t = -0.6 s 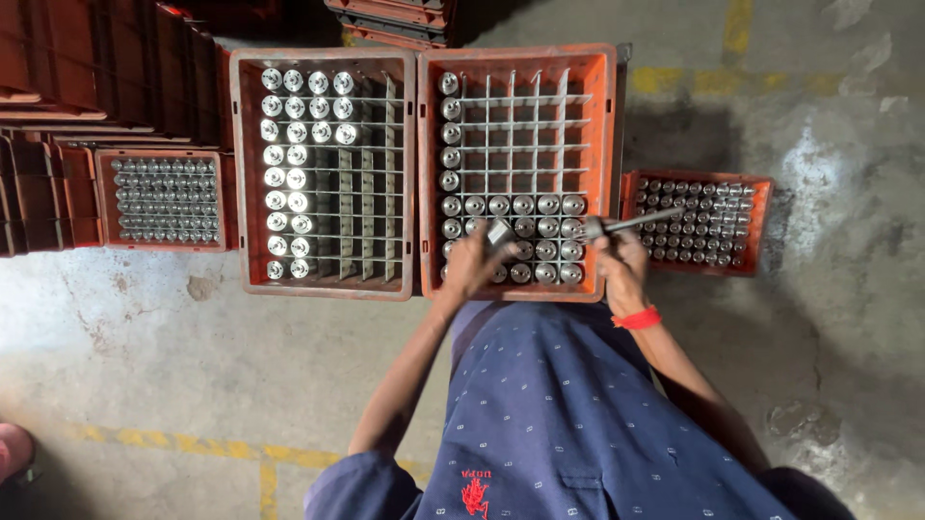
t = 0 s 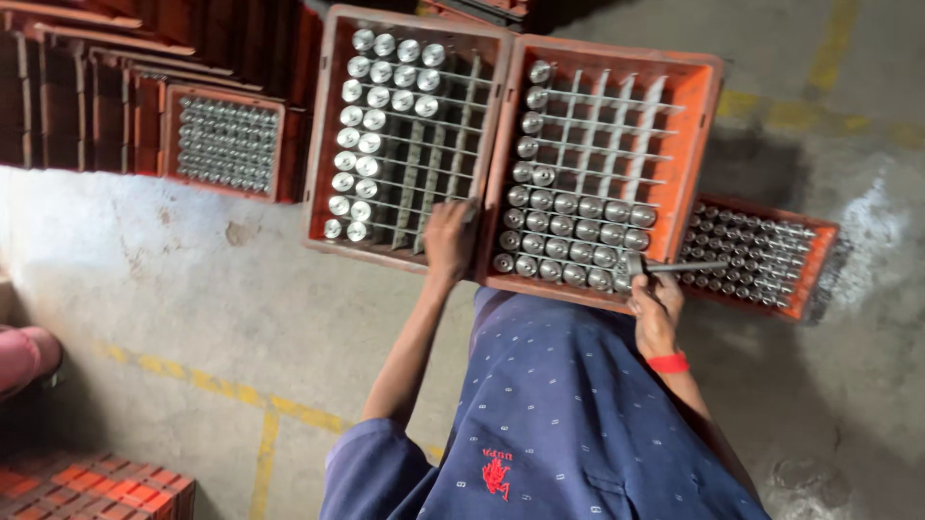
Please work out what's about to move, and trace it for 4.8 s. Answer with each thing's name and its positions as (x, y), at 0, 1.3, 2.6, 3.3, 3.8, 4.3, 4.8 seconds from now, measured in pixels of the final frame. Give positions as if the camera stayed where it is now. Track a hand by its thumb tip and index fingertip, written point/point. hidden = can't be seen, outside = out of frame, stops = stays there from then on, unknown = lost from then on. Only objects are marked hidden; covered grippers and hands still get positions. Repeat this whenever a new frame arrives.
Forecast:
metal gauge tool with long rod handle: (665, 266) (623, 264) (650, 254) (634, 260) (621, 247) (700, 249) (683, 260)
shiny metal cylinder: (357, 231) (566, 278) (569, 180) stops
shiny metal cylinder: (338, 205) (338, 205) (339, 205) (325, 212) (564, 269) (584, 228) (594, 184)
left hand: (466, 221)/(472, 196) (573, 286)/(565, 271) (352, 217)/(330, 183) (334, 217)/(319, 192) (566, 286)/(563, 266) (588, 245)/(574, 209) (518, 218)/(529, 193)
right hand: (634, 277)/(640, 267) (594, 284)/(601, 262) (618, 268)/(623, 252) (604, 277)/(606, 257) (590, 272)/(595, 248) (662, 263)/(673, 241) (646, 271)/(650, 259)

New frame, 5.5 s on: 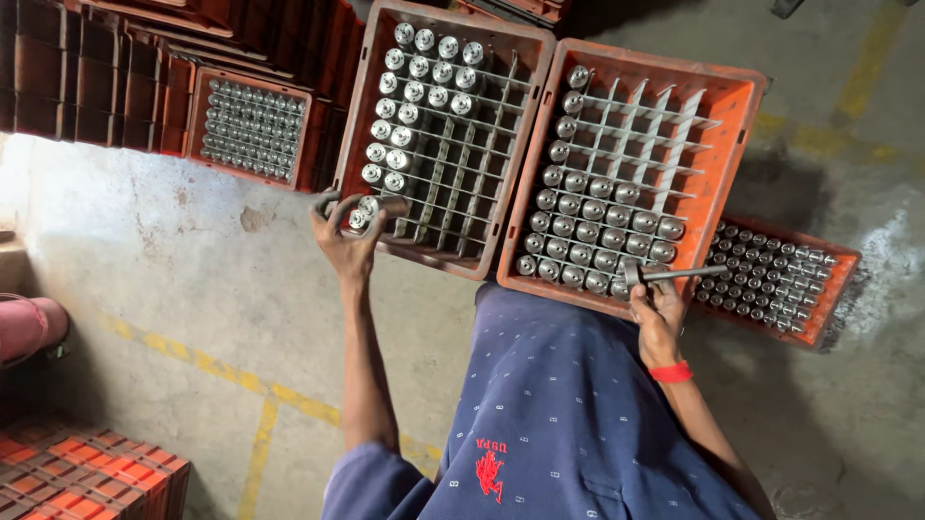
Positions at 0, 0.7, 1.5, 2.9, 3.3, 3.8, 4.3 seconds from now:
metal gauge tool with long rod handle: (666, 274) (657, 284) (716, 282) (642, 258) (671, 280) (759, 282) (702, 285)
shiny metal cylinder: (370, 208) (603, 289) (649, 200) stops
shiny metal cylinder: (357, 221) (357, 221) (357, 221) (568, 269) (616, 297) (665, 207) (675, 206)
left hand: (385, 212)/(361, 195) (610, 303)/(607, 277) (607, 222)/(635, 200) (572, 279)/(570, 254) (616, 315)/(615, 293) (621, 223)/(673, 189) (432, 208)/(438, 174)
right hand: (630, 287)/(640, 271) (624, 302)/(631, 278) (678, 289)/(682, 277) (611, 280)/(615, 260) (638, 304)/(644, 280) (722, 283)/(737, 269) (668, 294)/(673, 282)

